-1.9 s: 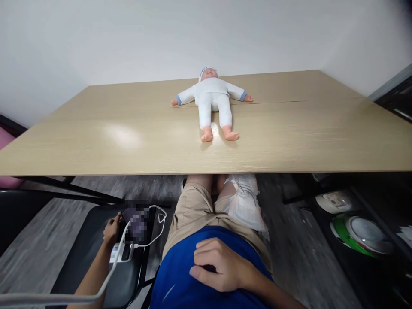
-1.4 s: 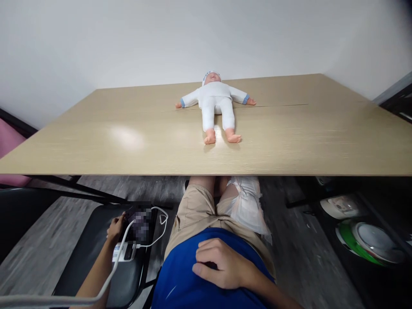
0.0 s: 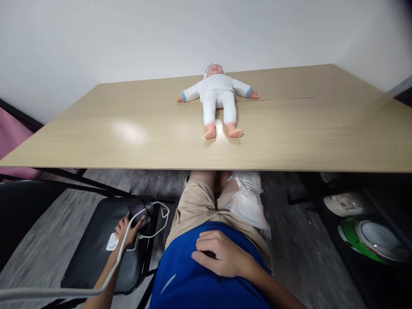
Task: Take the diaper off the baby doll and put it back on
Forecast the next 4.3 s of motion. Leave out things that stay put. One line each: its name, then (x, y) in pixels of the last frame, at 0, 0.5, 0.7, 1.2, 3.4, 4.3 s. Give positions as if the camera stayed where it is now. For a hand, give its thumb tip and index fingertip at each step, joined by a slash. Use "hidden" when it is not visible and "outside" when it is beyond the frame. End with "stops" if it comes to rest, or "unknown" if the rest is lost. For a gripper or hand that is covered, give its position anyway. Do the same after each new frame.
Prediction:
right hand: (191, 258)/(211, 260) (193, 254)/(212, 258) (192, 253)/(211, 257) (193, 252)/(213, 256) (194, 245)/(211, 250) (193, 246)/(211, 251)

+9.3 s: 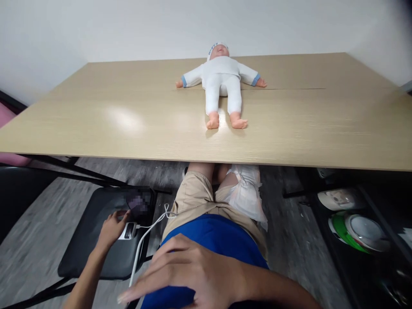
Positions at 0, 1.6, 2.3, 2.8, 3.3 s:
white disposable diaper: (245, 193) (245, 193) (245, 193) (244, 191) (242, 147)
left hand: (128, 213)/(125, 215) (122, 205)/(120, 211) (183, 227)/(180, 238) (247, 190)/(243, 190) (232, 202)/(231, 187)
right hand: outside/(123, 301) outside/(133, 305) (251, 204)/(250, 196) (246, 187)/(246, 191) unknown

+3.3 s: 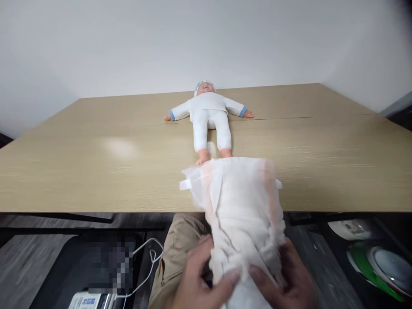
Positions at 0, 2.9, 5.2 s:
baby doll in white outfit: (209, 107) (204, 103) (204, 116)
white disposable diaper: (241, 230) (209, 138) (205, 128)
left hand: (236, 287)/(233, 250) (203, 138)/(212, 126) (186, 111)/(186, 118)

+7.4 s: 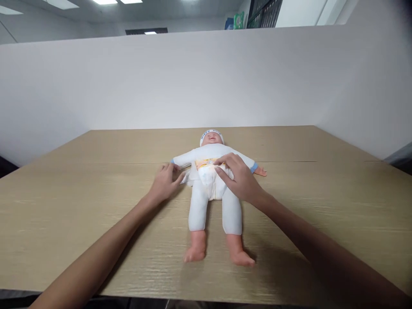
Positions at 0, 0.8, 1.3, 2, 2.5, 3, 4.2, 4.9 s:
baby doll in white outfit: (213, 159) (213, 159) (213, 159) (213, 159) (213, 159) (213, 159) (214, 162) (282, 252)
white disposable diaper: (212, 179) (214, 183) (213, 182) (216, 180) (216, 179) (214, 180) (216, 181) outside
left hand: (185, 173)/(181, 173) (206, 154)/(204, 168) (210, 188)/(207, 191) (212, 199)/(201, 203) (209, 198)/(204, 199) unknown
right hand: (218, 168)/(215, 166) (197, 166)/(211, 170) (217, 169)/(216, 166) (219, 200)/(223, 202) (216, 207)/(217, 200) (222, 194)/(229, 191) (239, 165)/(245, 154) (296, 229)/(275, 198)

